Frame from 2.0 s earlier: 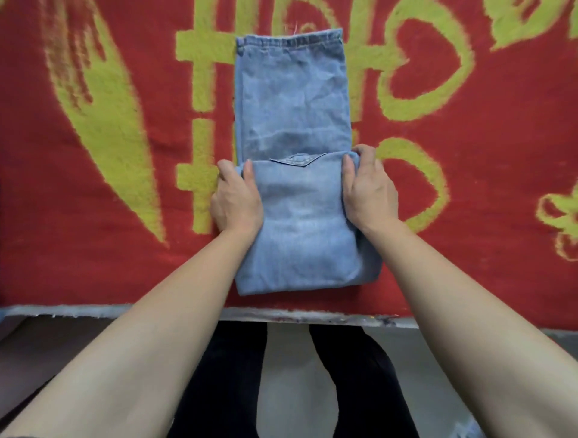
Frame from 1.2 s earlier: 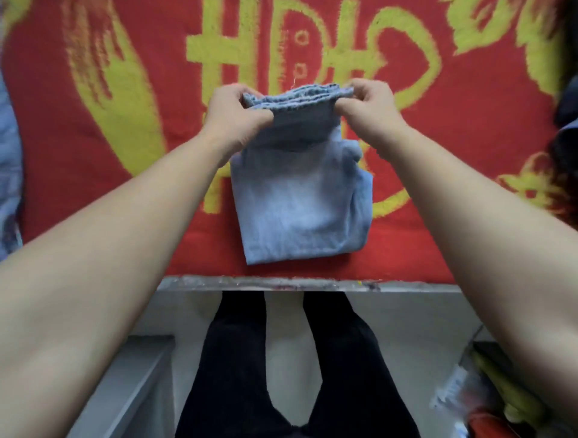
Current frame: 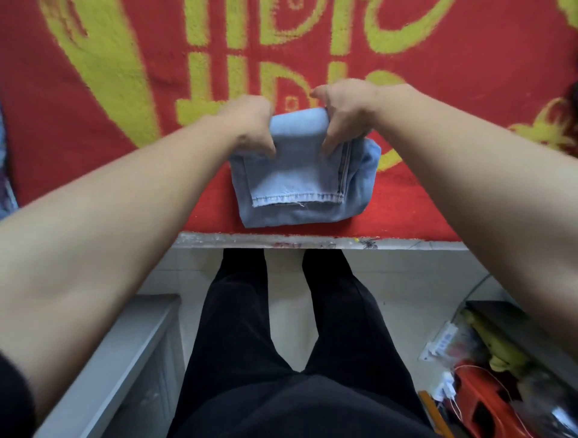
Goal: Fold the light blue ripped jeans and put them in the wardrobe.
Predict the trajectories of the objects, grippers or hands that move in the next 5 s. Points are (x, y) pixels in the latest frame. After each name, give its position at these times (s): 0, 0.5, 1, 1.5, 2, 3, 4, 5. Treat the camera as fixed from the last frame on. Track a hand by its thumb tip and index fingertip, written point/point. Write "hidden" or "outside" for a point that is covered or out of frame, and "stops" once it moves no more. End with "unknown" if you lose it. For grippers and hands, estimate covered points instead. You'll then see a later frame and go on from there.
light blue jeans: (303, 170) (287, 97) hidden hidden hidden hidden hidden hidden
left hand: (265, 152)/(260, 135) (237, 116)/(230, 83) unknown
right hand: (322, 159)/(321, 110) (340, 124)/(330, 95) unknown

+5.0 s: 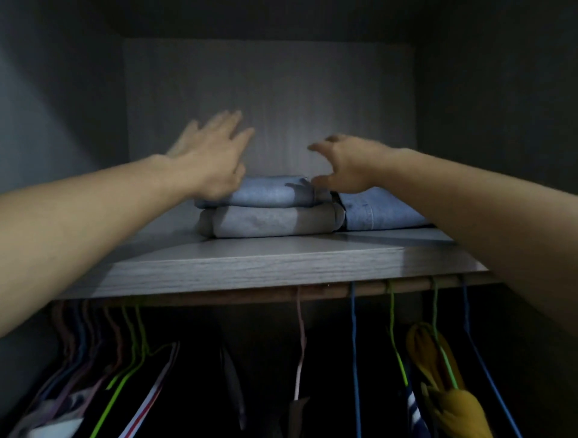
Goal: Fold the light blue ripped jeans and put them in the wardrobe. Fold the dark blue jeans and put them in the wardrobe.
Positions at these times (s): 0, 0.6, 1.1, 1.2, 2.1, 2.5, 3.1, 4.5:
left hand: (242, 163)/(251, 124) (254, 138)/(242, 86) unknown
right hand: (309, 179)/(307, 141) (431, 145)/(437, 103) unknown

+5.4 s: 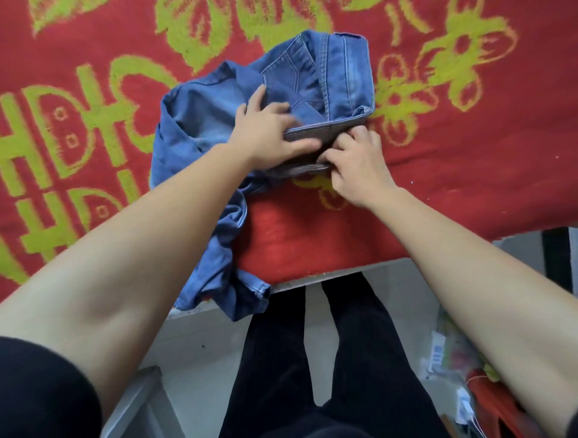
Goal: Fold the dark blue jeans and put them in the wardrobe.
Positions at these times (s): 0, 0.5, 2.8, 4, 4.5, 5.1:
dark blue jeans: (235, 122) (245, 129) hidden hidden hidden (261, 76)
left hand: (312, 142)/(297, 123) (279, 166)/(285, 167) unknown
right hand: (336, 168)/(323, 163) (318, 153)/(341, 131) unknown

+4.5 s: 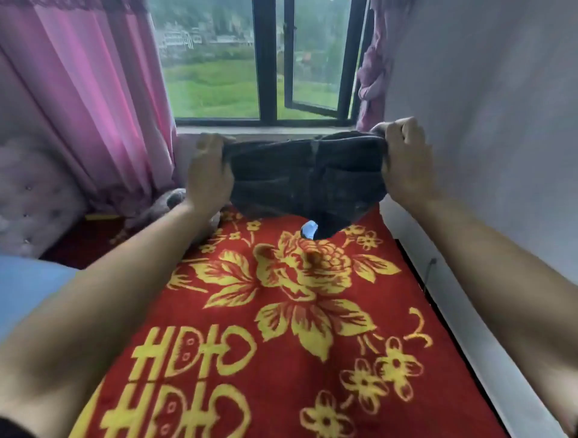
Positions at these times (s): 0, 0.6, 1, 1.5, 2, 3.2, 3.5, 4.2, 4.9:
dark blue jeans: (309, 181) (301, 361) (301, 418) (301, 435) (296, 432) (295, 428) (293, 413) (265, 413) (271, 431)
left hand: (219, 159)/(226, 147) outside/(243, 433) outside outside outside outside outside outside outside
right hand: (389, 147)/(379, 131) outside/(352, 425) outside outside outside (377, 425)/(375, 430) (332, 405)/(328, 402) (233, 416)/(240, 402) outside

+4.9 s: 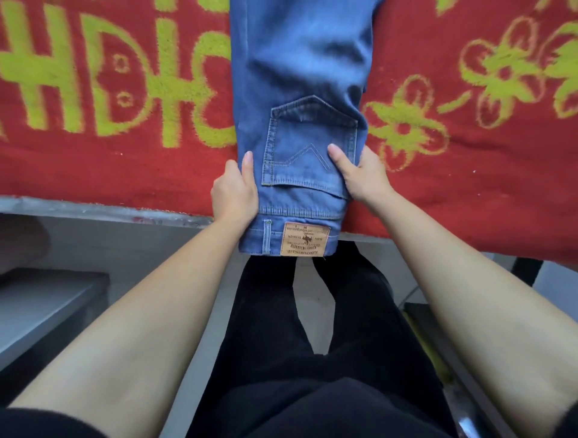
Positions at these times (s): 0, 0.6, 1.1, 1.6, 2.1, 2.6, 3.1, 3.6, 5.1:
dark blue jeans: (305, 104) (308, 85) (307, 82) (288, 91) outside outside outside outside outside
left hand: (246, 154)/(242, 178) (256, 90)/(249, 80) (282, 23)/(279, 30) (238, 23)/(236, 29) outside outside outside outside outside
right hand: (329, 147)/(334, 150) (378, 55)/(397, 12) outside outside outside outside outside outside (297, 2)/outside

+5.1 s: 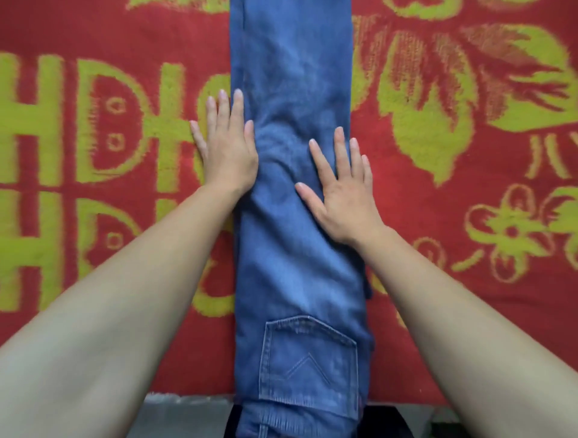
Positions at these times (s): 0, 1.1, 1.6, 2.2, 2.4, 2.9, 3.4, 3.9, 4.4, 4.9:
dark blue jeans: (296, 199) outside outside outside (329, 387) (310, 322) (307, 319) (315, 418) (302, 348) (299, 246)
left hand: (248, 124)/(234, 94) outside outside outside outside (285, 382)/(262, 338) (274, 381)/(245, 340) outside (219, 375)/(254, 382) (257, 275)/(252, 262)
right hand: (302, 185)/(314, 144) outside outside outside outside outside/(344, 381) outside/(316, 421) outside (383, 432)/(377, 369) (321, 285)/(333, 242)

